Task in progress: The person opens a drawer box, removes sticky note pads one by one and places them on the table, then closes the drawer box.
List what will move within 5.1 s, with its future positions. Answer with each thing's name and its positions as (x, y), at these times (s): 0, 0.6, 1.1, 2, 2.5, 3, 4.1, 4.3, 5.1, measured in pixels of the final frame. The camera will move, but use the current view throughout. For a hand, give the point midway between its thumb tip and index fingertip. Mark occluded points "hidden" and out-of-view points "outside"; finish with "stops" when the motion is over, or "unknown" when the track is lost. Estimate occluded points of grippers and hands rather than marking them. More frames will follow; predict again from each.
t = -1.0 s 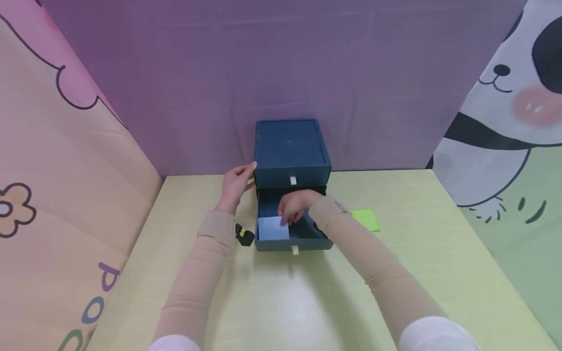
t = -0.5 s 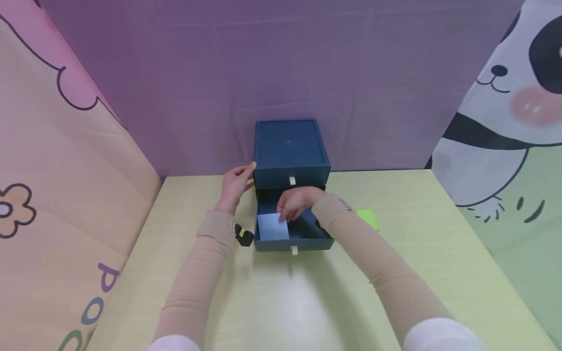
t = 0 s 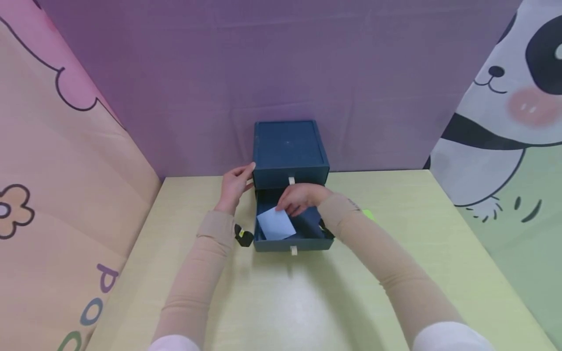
light blue sticky note pad: (276, 224) (279, 215) (284, 208) (301, 208) (311, 213) (323, 220) (359, 238) (363, 245) (370, 253)
right hand: (277, 211) (284, 201) (290, 195) (306, 196) (316, 200) (326, 208) (364, 229) (366, 235) (376, 243)

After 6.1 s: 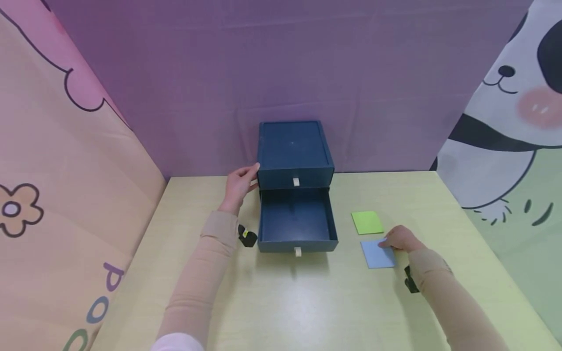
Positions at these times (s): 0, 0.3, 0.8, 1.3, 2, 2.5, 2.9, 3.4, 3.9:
right hand: (384, 245) (385, 244) (385, 244) (385, 240) (361, 216) (335, 217) (314, 238) (306, 265) (300, 260)

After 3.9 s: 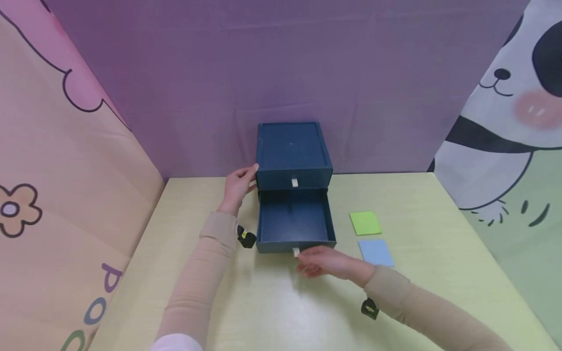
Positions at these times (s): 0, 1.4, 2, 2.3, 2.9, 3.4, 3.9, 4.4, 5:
dark blue drawer with white pull tab: (296, 225) (295, 224) (296, 217) (295, 216) (295, 213) (295, 211) (294, 209) (293, 206) (293, 203)
right hand: (299, 260) (297, 254) (298, 241) (298, 238) (298, 232) (297, 227) (296, 222) (296, 218) (294, 212)

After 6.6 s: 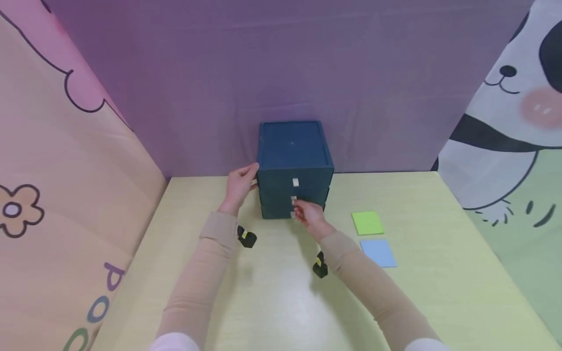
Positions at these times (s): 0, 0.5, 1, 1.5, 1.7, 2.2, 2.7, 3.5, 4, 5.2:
right hand: (295, 202) (294, 202) (299, 216) (300, 216) (299, 215) (292, 216) (293, 217) (295, 217) stops

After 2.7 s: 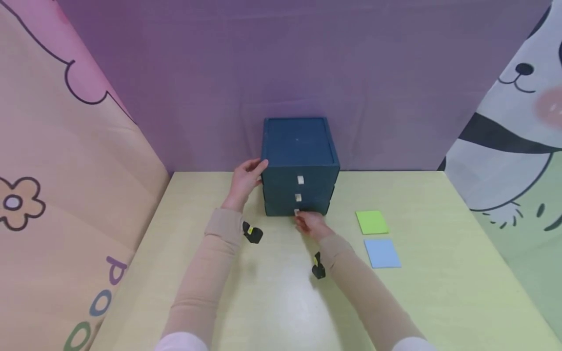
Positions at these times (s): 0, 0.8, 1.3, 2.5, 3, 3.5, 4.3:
right hand: (296, 214) (299, 215) (298, 217) (299, 219) (298, 222) (298, 223) (298, 229)

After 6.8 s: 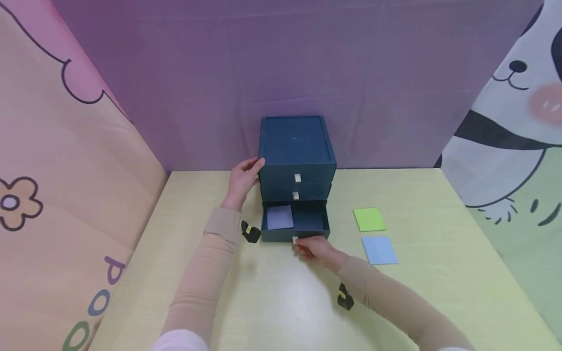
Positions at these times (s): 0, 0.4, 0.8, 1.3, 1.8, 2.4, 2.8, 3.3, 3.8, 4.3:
dark blue drawer with white pull tab: (295, 222) (296, 223) (296, 224) (295, 227) (297, 229) (296, 232) stops
right hand: (296, 244) (296, 246) (296, 250) (297, 255) (297, 260) (297, 265) (297, 267) (297, 270) (296, 286) (295, 262)

